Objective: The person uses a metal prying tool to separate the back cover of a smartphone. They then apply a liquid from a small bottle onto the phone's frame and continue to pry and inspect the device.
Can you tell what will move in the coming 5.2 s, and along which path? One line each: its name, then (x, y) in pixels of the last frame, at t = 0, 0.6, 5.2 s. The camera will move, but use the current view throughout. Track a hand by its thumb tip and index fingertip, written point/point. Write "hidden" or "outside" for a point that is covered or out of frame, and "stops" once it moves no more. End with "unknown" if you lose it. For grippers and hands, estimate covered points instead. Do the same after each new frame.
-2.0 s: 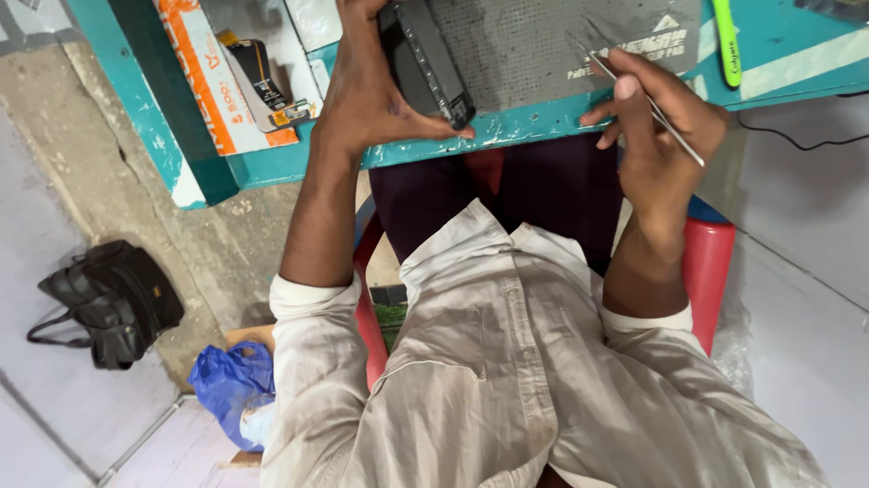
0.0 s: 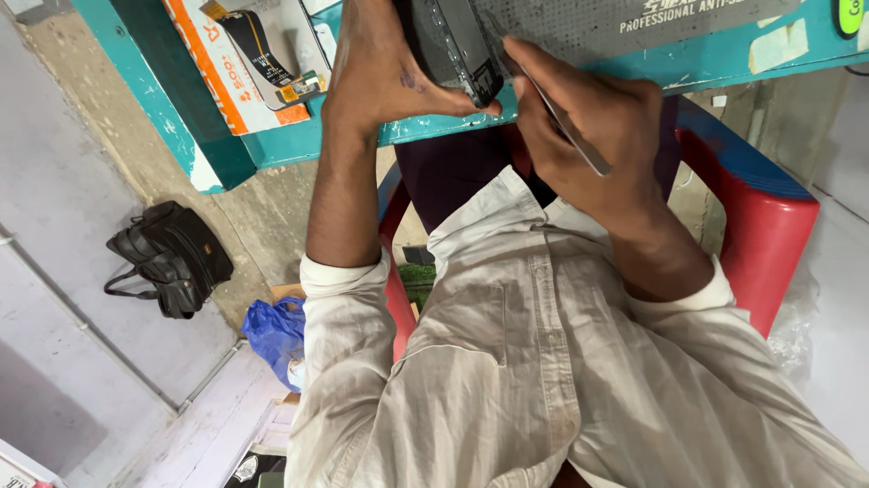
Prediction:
black smartphone frame: (459, 43) (455, 42) (434, 32)
metal tweezers: (559, 117) (568, 111) (506, 57)
right hand: (527, 90)/(521, 56) (521, 70)/(518, 39) (485, 11)/outside

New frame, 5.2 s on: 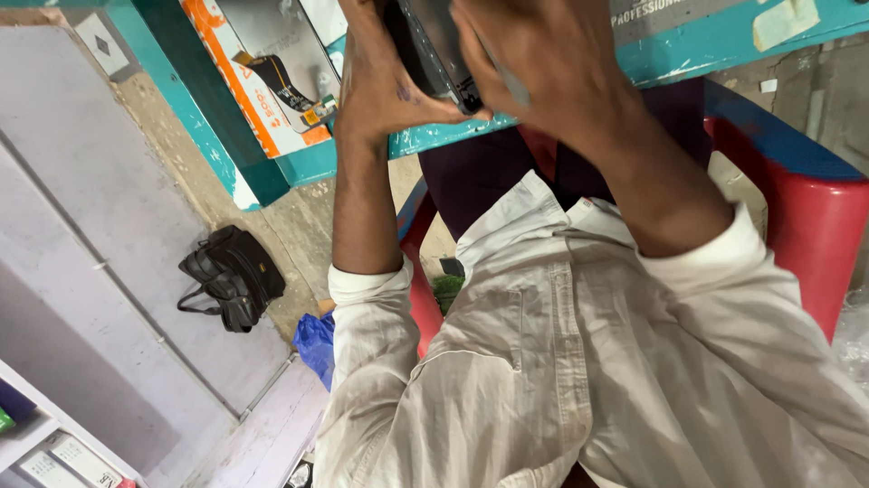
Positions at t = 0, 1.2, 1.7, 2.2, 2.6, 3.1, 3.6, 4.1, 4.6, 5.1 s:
metal tweezers: (497, 65) (492, 82) (465, 38) (458, 13) (492, 77) (539, 144) (528, 47) (566, 152) (553, 125) (557, 127)
right hand: (474, 25)/(466, 5) (468, 50)/(448, 10) (446, 5)/outside outside (461, 39)/outside (504, 107)/(490, 69) (491, 14)/outside (534, 129)/(515, 94) (518, 99)/(506, 62) (516, 93)/(516, 58)

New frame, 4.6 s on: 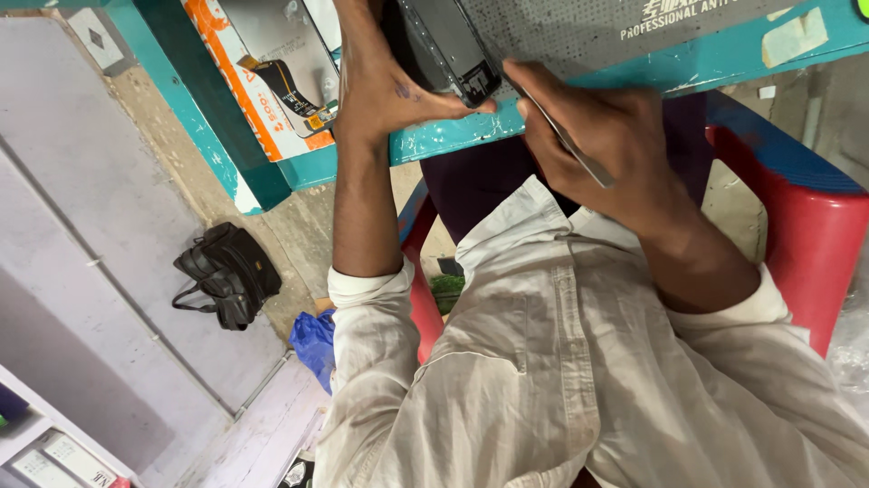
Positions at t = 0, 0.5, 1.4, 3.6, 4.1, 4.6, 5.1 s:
metal tweezers: (559, 131) (564, 134) (531, 80) (508, 90) (532, 117) (521, 129) (512, 115)
right hand: (524, 104)/(514, 67) (523, 98)/(525, 64) (496, 49)/outside (512, 88)/(482, 60) (516, 96)/(489, 66) (510, 103)/(479, 70) (502, 94)/(475, 63)

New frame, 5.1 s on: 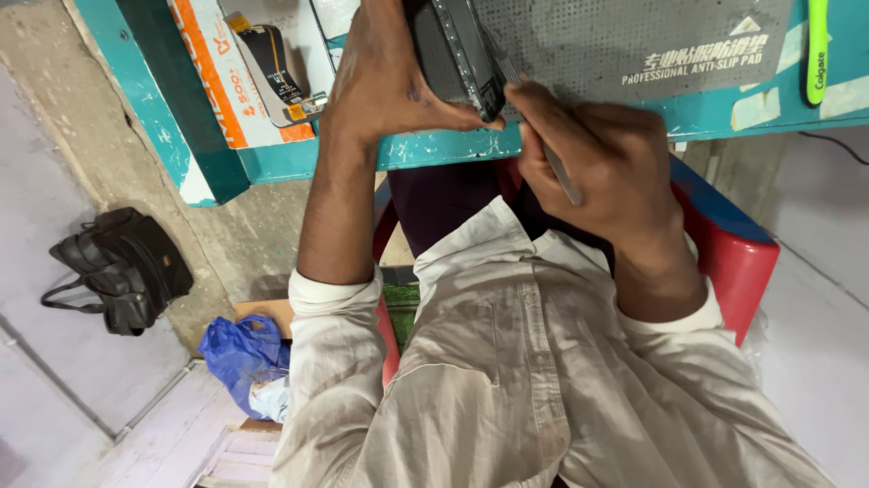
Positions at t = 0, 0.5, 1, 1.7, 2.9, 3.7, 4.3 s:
black smartphone frame: (470, 54) (447, 31) (441, 26) (437, 13) (437, 5) (439, 17) (470, 55)
metal tweezers: (540, 136) (499, 63) (498, 34) outside outside outside (548, 22)
left hand: (476, 126)/outside (490, 128)/outside (486, 134)/outside (485, 132)/outside (488, 135)/outside (488, 141)/outside (509, 160)/outside
right hand: (529, 114)/(517, 80) (484, 34)/(481, 3) (481, 8)/outside outside outside outside (513, 0)/outside

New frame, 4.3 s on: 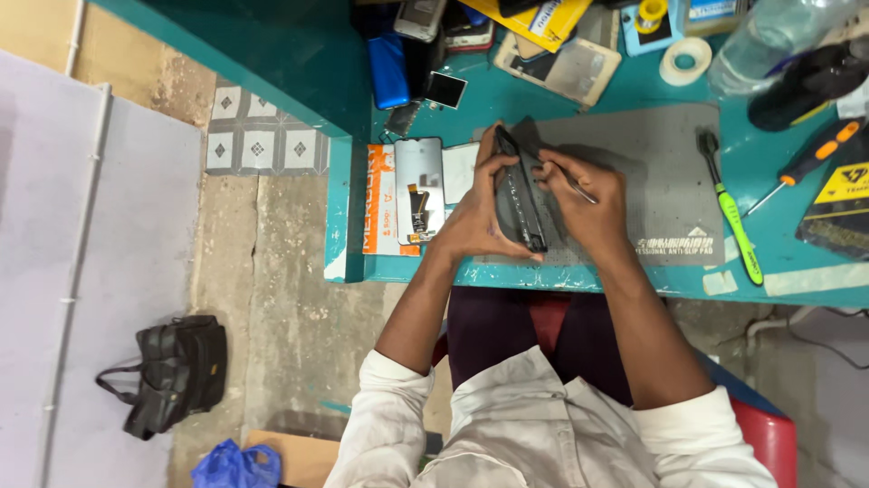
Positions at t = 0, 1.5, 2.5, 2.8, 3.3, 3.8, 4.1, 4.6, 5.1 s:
black smartphone frame: (519, 190) (498, 135) (499, 163) (501, 160) (505, 165) (478, 183) (496, 175) (496, 173) (506, 170)
metal tweezers: (568, 180) (624, 216) (651, 169) (612, 166) (582, 166) (577, 173) stops
left hand: (536, 263)/(511, 152) (481, 113)/(490, 84) (513, 201)/(484, 122) (510, 204)/(490, 124) (505, 206)/(498, 135) (470, 210)/(463, 194) (496, 203)/(484, 188) (492, 203)/(482, 188) (506, 197)/(497, 168)
right hand: (548, 165)/(543, 151) (598, 195)/(606, 181) (607, 180)/(631, 164) (583, 184)/(617, 159) (552, 178)/(589, 151) (549, 181)/(584, 161) (546, 179)/(557, 183) stops

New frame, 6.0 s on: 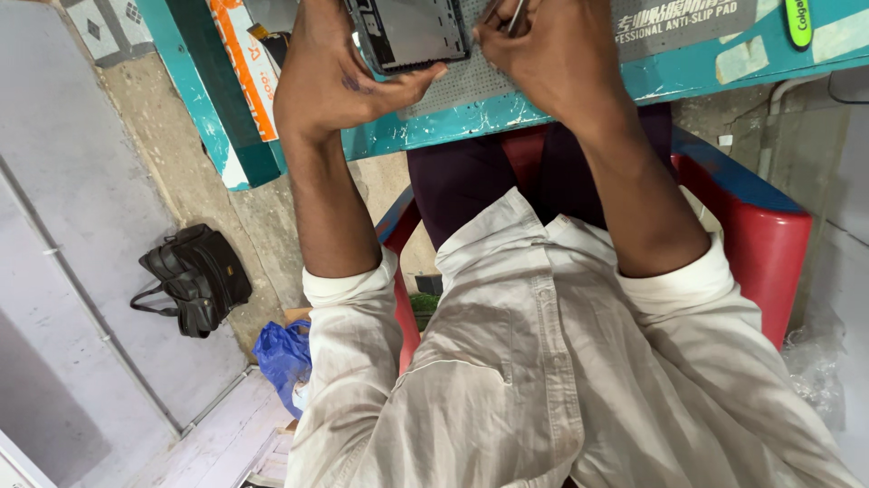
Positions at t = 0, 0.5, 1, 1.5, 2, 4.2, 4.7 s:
black smartphone frame: (407, 30) (401, 34) (370, 51) (361, 75) (410, 56) (396, 52) (335, 90)
metal tweezers: (509, 16) (512, 15) outside outside stops
green Colgate toothbrush: (798, 23) (798, 23) (798, 23) (659, 69) (532, 111) hidden outside
left hand: (412, 74)/(390, 60) (425, 81)/outside (439, 98)/outside (358, 140)/(347, 7) (340, 9)/outside (347, 53)/outside (399, 145)/(248, 37)
right hand: (482, 29)/(498, 25) (488, 25)/(500, 24) outside/(648, 12) outside (495, 127)/(472, 106) outside unknown

